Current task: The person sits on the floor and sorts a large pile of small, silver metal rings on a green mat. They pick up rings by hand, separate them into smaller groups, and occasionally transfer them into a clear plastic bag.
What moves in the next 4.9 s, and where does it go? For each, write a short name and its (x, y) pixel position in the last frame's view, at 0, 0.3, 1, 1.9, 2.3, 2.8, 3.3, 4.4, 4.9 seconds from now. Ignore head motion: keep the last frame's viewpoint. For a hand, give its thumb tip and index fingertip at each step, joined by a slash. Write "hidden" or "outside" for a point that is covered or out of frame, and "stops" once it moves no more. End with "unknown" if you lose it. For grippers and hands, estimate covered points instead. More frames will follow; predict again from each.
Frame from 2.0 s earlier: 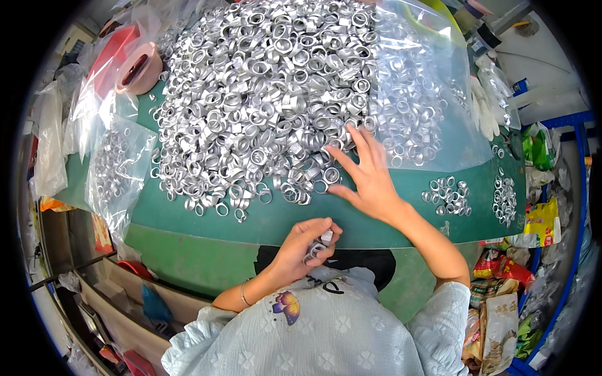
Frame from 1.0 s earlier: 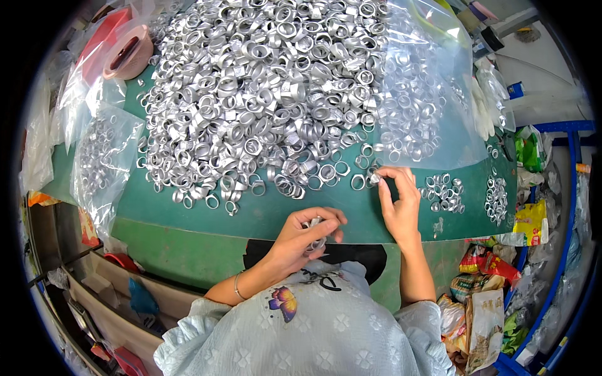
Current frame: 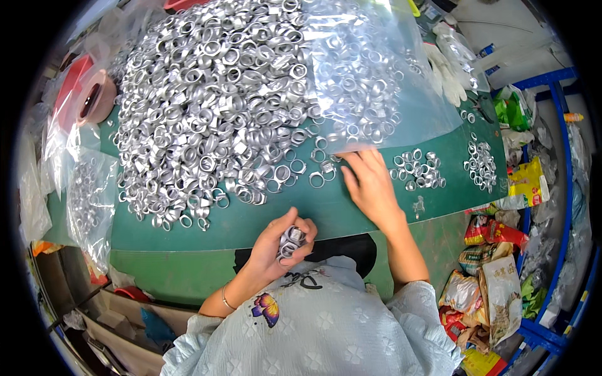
handful of silver rings: (291, 243) (293, 244) (300, 246) (296, 243) (287, 242) (292, 243) (307, 231) (294, 219) (285, 225)
silver ring: (336, 158) (374, 161) hidden hidden hidden hidden hidden hidden hidden
silver ring: (328, 167) (328, 167) (328, 167) (329, 172) (430, 156) (456, 165) stops
silver ring: (329, 175) (329, 175) (329, 175) (329, 175) (329, 175) (329, 175) (321, 216) hidden hidden
silver ring: (317, 180) (317, 180) (317, 180) (317, 180) (317, 180) (317, 180) (317, 180) (306, 203) hidden
silver ring: (318, 155) (318, 155) (318, 155) (318, 155) (318, 155) (318, 155) (318, 155) (319, 152) (371, 181)
left hand: (286, 208)/(305, 230) (300, 218)/(310, 225) (309, 223)/(317, 230) (304, 220)/(312, 222) (295, 217)/(299, 223) (298, 217)/(306, 223) (314, 209)/(326, 211) (289, 194)/(309, 196) (277, 202)/(298, 191)
right hand: (344, 172)/(344, 158) (384, 167)/(388, 163) (339, 174)/(343, 160) (337, 175)/(341, 163) (429, 165)/(434, 161) (364, 177)/(372, 163) (324, 225)/(319, 204) (322, 164)/(323, 147) (370, 186)/(376, 176)

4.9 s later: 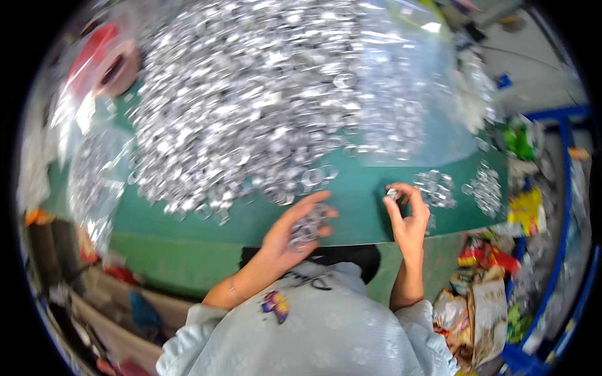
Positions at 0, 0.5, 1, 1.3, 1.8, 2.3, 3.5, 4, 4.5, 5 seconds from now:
handful of silver rings: (309, 227) (308, 231) (308, 231) (306, 239) (314, 238) (315, 232) (301, 222) (304, 220) (309, 234) (314, 236)
silver ring: hidden (353, 150) (353, 150) (353, 150) (353, 150) (342, 192) (398, 202) (456, 195) hidden hidden
silver ring: (328, 172) (328, 172) (328, 172) (328, 172) (328, 172) (328, 172) (328, 172) (328, 172) (330, 171) (338, 220)
left hand: (304, 204)/(324, 195) (301, 207)/(317, 203) (304, 207)/(321, 206) (305, 214)/(319, 216) (319, 220)/(332, 218) (320, 212)/(333, 202) (325, 220)/(325, 213) (319, 216)/(322, 211) (302, 204)/(320, 209) (324, 214)/(338, 212)
right hand: (390, 199)/(397, 191) (462, 195)/(471, 189) (476, 180)/(479, 179) (384, 188)/(388, 179) (351, 157)/(361, 149) (347, 198)/(345, 179) (401, 203)/(402, 196) (461, 197)/(461, 192) (332, 182)/(338, 165) (337, 226)/(330, 204)

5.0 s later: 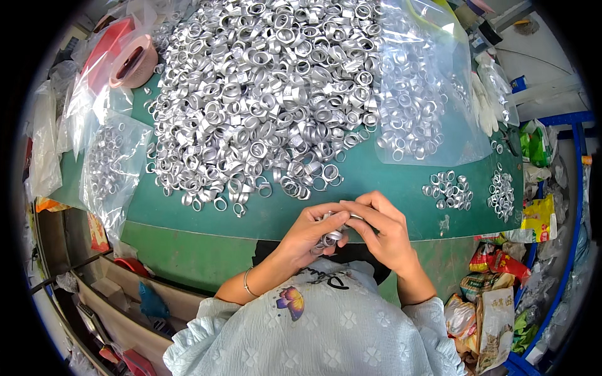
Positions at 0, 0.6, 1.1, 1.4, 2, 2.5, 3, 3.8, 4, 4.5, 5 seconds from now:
handful of silver rings: (328, 232) (319, 222) (323, 230) (323, 227) (322, 228) (324, 228) (324, 227) (318, 229) stops
silver ring: (354, 216) (329, 204) (336, 217) (337, 211) (337, 211) (338, 210) (338, 207) (330, 213) (333, 213) (333, 216) (329, 213)
silver ring: hidden (349, 172) (355, 178) (371, 174) (364, 181) (363, 183) (360, 180) (389, 173) (364, 184) (364, 183) (376, 172)
left hand: (339, 210)/(353, 209) (315, 198)/(326, 213) (324, 218)/(332, 227) (325, 209)/(333, 221) (323, 209)/(331, 223) (325, 208)/(333, 222) (326, 206)/(334, 219) (316, 199)/(328, 222) stops
right hand: (352, 222)/(346, 200) (350, 181)/(350, 164) (353, 189)/(357, 171) (369, 181)/(375, 165) (367, 193)/(372, 177) (361, 194)/(369, 178) (365, 188)/(373, 175) (381, 186)/(390, 167) (366, 192)/(371, 176) (364, 186)/(372, 174) (363, 186)/(374, 174)

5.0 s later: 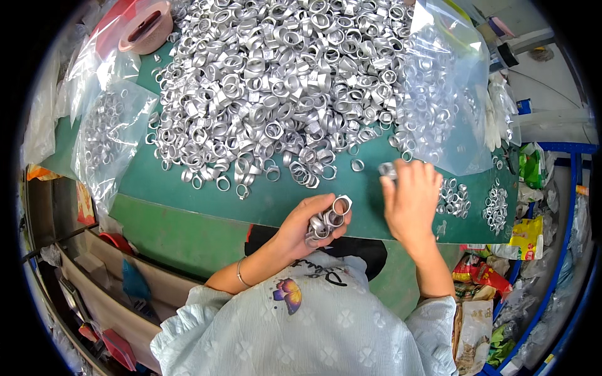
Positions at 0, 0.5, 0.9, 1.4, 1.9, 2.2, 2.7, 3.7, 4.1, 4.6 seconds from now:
handful of silver rings: (325, 221) (328, 222) (326, 222) (328, 223) (330, 226) (329, 226) (326, 225) (332, 224) (334, 215) (336, 204)
silver ring: (357, 164) (357, 164) (363, 166) (399, 197) (451, 211) (473, 219) (495, 213) hidden hidden hidden
wide silver ring: hidden hidden hidden (380, 150) (380, 150) (380, 150) (380, 150) (386, 159) (368, 190) (362, 195)
left hand: (328, 192)/(338, 214) (331, 195)/(338, 217) (326, 198)/(332, 217) (330, 200)/(350, 202) (331, 207)/(347, 207) (325, 194)/(349, 212) (330, 201)/(341, 205) (336, 194)/(349, 199) (347, 193)/(353, 193) (359, 212)/(358, 197)
right hand: (373, 182)/(385, 172) (395, 178)/(407, 162) (367, 164)/(369, 154) (403, 188)/(393, 188) (454, 211)/(453, 204) (476, 220)/(476, 214) (491, 212)/(494, 210) (382, 169)/(388, 152) (365, 201)/(371, 177) (359, 205)/(361, 185)

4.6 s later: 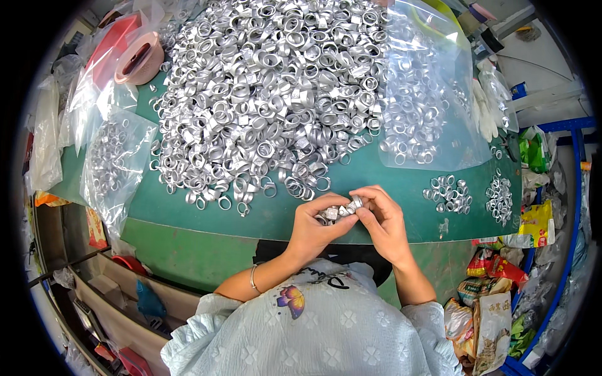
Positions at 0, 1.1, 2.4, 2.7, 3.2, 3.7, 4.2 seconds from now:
handful of silver rings: (331, 214) (329, 258) (338, 238) (338, 240) (338, 237) (325, 238) (313, 248)
wide silver ring: (355, 203) (360, 261) (370, 244) (370, 244) (370, 239) (373, 195) hidden
left hand: (353, 220)/(352, 205) (347, 273)/(352, 260) (363, 249)/(366, 236) (361, 250)/(367, 238) (362, 245)/(366, 234) (346, 233)/(353, 227) (320, 222)/(332, 231)
right hand: (354, 213)/(353, 194) (343, 281)/(354, 249) (358, 253)/(371, 228) (358, 254)/(371, 227) (358, 251)/(371, 224) (368, 203)/(371, 184) (332, 195)/(338, 176)

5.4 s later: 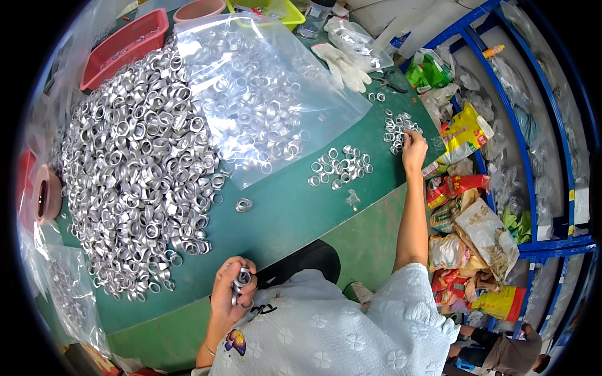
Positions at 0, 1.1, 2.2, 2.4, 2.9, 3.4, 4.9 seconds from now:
handful of silver rings: (241, 281) (229, 255) (222, 271) (227, 268) (236, 261) (234, 269) (111, 336)
wide silver ring: (244, 205) (243, 234) (334, 157) (389, 117) (381, 96) hidden hidden
left hand: (232, 261)/(243, 267) (242, 245)/(240, 232) (220, 252)/(227, 247) (224, 250)/(231, 245) (233, 244)/(240, 241) (222, 247)/(236, 244) (108, 323)/(107, 323)
right hand: (408, 135)/(410, 132) (253, 240)/(250, 227) (327, 164)/(335, 151) (381, 118)/(387, 112) (381, 100)/(384, 94) (249, 187)/(244, 174) (240, 244)/(235, 243)

